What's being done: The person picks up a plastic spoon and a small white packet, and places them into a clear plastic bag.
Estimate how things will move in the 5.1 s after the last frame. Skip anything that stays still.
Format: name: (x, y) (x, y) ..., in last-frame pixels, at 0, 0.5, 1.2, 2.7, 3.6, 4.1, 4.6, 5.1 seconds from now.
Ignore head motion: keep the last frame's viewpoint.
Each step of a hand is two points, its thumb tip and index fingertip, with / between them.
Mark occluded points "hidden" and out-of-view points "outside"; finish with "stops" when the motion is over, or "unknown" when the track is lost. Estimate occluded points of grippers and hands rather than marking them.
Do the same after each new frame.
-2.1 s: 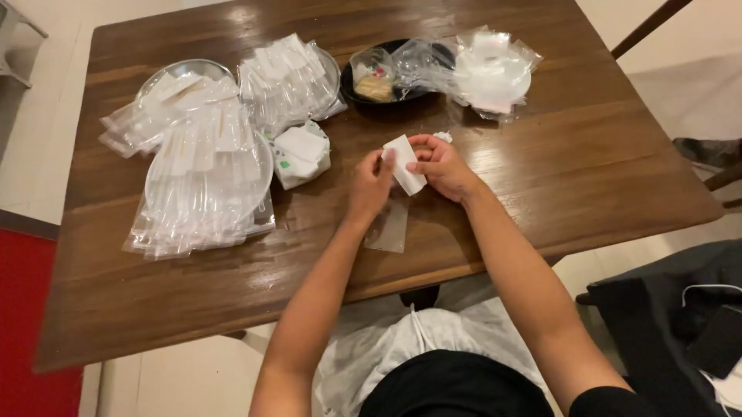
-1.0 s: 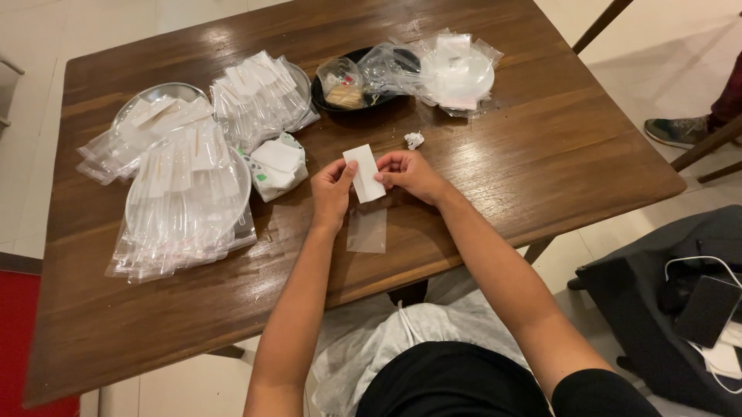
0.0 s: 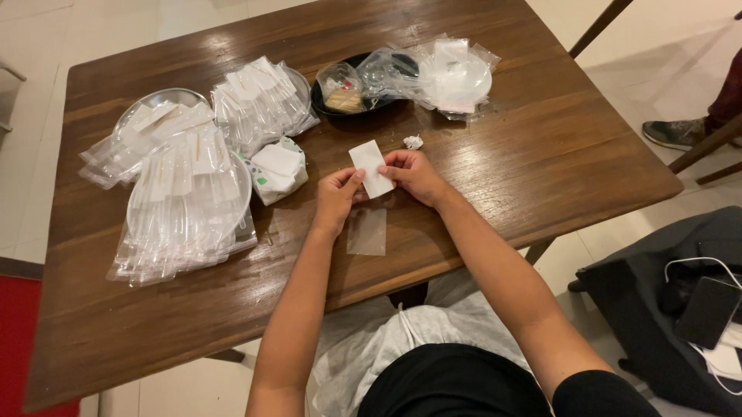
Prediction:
folded white napkin: (372, 169) (373, 172) (371, 174) (405, 150) (395, 166) (380, 172) (382, 177) (383, 182)
clear plastic bag: (369, 218) (369, 218) (369, 218) (374, 200) (368, 202) (359, 225) stops
left hand: (364, 169)/(367, 168) (367, 170)/(369, 168) (361, 168)/(365, 166) (378, 192)/(360, 178) (373, 174)/(366, 170) (376, 173)/(379, 177) (391, 187)/(384, 184) (385, 177)/(381, 184)
right hand: (376, 169)/(378, 165) (377, 168)/(379, 163) (378, 171)/(380, 167) (408, 141)/(412, 140) (391, 154)/(393, 155) (385, 155)/(400, 138) (383, 164)/(383, 169) (379, 172)/(380, 173)

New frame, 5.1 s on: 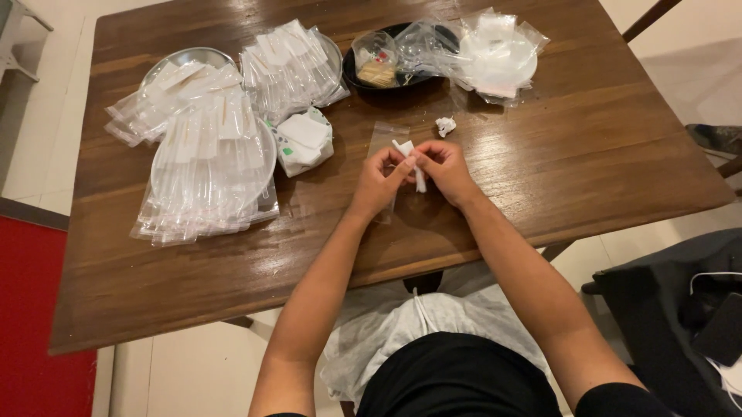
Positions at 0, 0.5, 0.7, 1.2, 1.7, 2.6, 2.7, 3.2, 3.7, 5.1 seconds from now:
folded white napkin: (412, 163) (409, 167) (409, 165) (407, 163) (403, 164) (395, 168) (396, 167) (396, 168) (391, 161) (401, 162)
left hand: (415, 158)/(409, 165) (407, 152)/(406, 164) (403, 152)/(405, 163) (381, 150)/(380, 155) (389, 158)/(383, 140) (383, 141)/(386, 132) (389, 155)/(383, 136) (379, 138)/(380, 132) (385, 148)/(377, 130) (399, 151)/(399, 162)
right hand: (408, 152)/(409, 154) (406, 164)/(408, 162) (410, 153)/(410, 156) (423, 138)/(422, 139) (420, 142)/(422, 141) (396, 169)/(396, 163) (406, 153)/(406, 150) (389, 178)/(397, 154) (402, 158)/(405, 143) (402, 159)/(410, 146)

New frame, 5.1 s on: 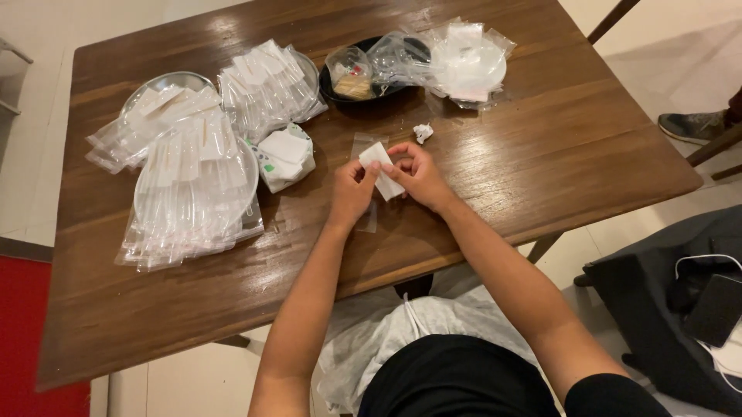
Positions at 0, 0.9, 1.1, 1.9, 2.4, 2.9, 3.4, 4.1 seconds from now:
folded white napkin: (381, 170) (385, 177) (394, 162) (406, 153) (413, 146) (428, 134) (411, 147) (403, 153)
clear plastic bag: (369, 208) (369, 208) (369, 208) (374, 170) (386, 196) (387, 207) (383, 216) (380, 217)
left hand: (378, 160)/(380, 171) (381, 160)/(383, 174) (364, 154)/(362, 158) (367, 153)/(359, 155) (381, 157)/(388, 157) (399, 168)/(398, 170) (403, 179)/(402, 178) (408, 181)/(402, 182)
right hand: (382, 167)/(390, 154) (382, 175)/(389, 169) (392, 158)/(400, 156) (402, 148)/(409, 145) (413, 139)/(419, 139) (429, 130)/(437, 130) (412, 144)/(416, 145) (406, 149)/(408, 148)

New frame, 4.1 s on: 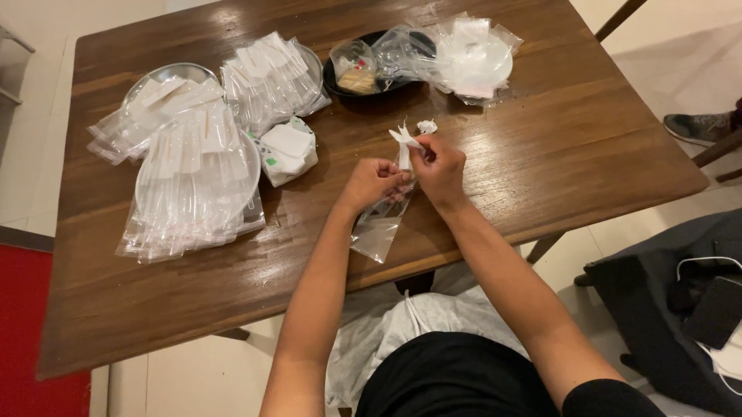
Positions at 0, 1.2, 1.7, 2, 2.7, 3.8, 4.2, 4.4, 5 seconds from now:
right hand: (409, 144)/(411, 144) (409, 148)/(416, 143) (405, 155)/(410, 151) (406, 152)/(411, 141) (407, 153)/(411, 139) (405, 157)/(411, 152) (404, 160)/(410, 151) (400, 163)/(405, 158) (403, 161)/(404, 154)

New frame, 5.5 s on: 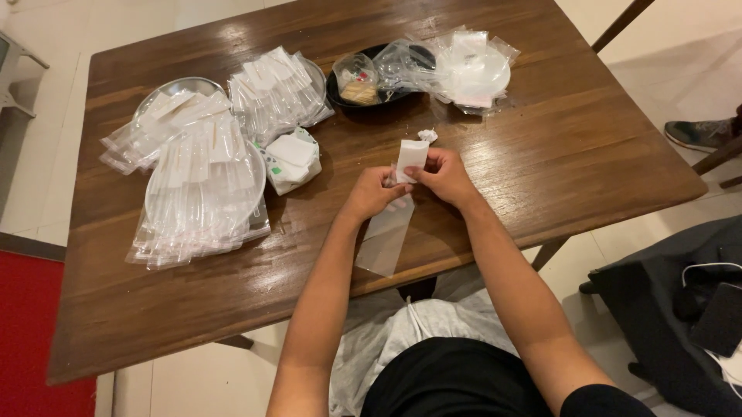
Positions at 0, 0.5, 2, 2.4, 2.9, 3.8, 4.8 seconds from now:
folded white napkin: (412, 161) (413, 164) (422, 148) (416, 155) (409, 166) (401, 174) (391, 198)
clear plastic bag: (388, 225) (389, 229) (391, 212) (390, 213) (391, 215) (392, 210) (390, 218)
left hand: (414, 190)/(408, 190) (413, 195)/(405, 184) (412, 184)/(415, 167) (400, 162)/(421, 174) (401, 163)/(422, 177) (400, 159)/(419, 173) (387, 151)/(417, 183)
right hand: (403, 172)/(405, 159) (405, 179)/(409, 163) (407, 168)/(411, 155) (409, 163)/(410, 153) (406, 165)/(409, 158) (414, 156)/(415, 137) (399, 174)/(398, 170)

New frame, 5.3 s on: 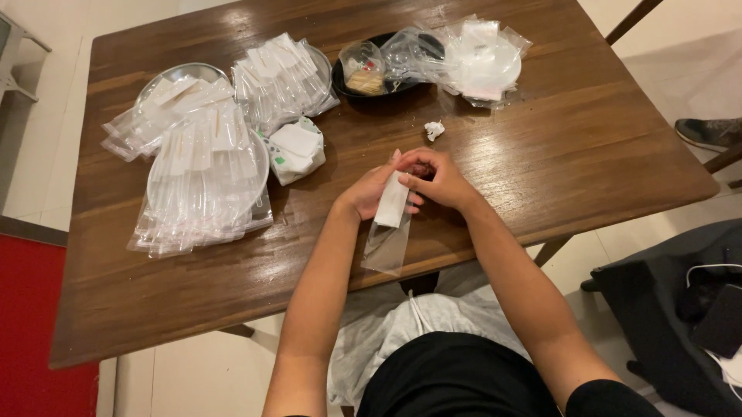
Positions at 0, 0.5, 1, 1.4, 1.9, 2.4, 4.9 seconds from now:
folded white napkin: (392, 199) (415, 159) (418, 188) (417, 196) (395, 181) (395, 188) (381, 213)
clear plastic bag: (391, 215) (417, 154) (414, 183) (418, 200) (398, 183) (394, 185) (382, 184)
left hand: (400, 152)/(424, 160) (360, 130)/(394, 149) (359, 132)/(388, 156) (360, 130)/(391, 152) (377, 146)/(426, 165) (380, 143)/(424, 170) (357, 136)/(408, 153)
right hand: (396, 182)/(398, 171) (419, 159)/(422, 152) (426, 178)/(432, 177) (421, 174)/(428, 176) (397, 159)/(399, 150) (410, 168)/(414, 157) (354, 79)/(361, 84)

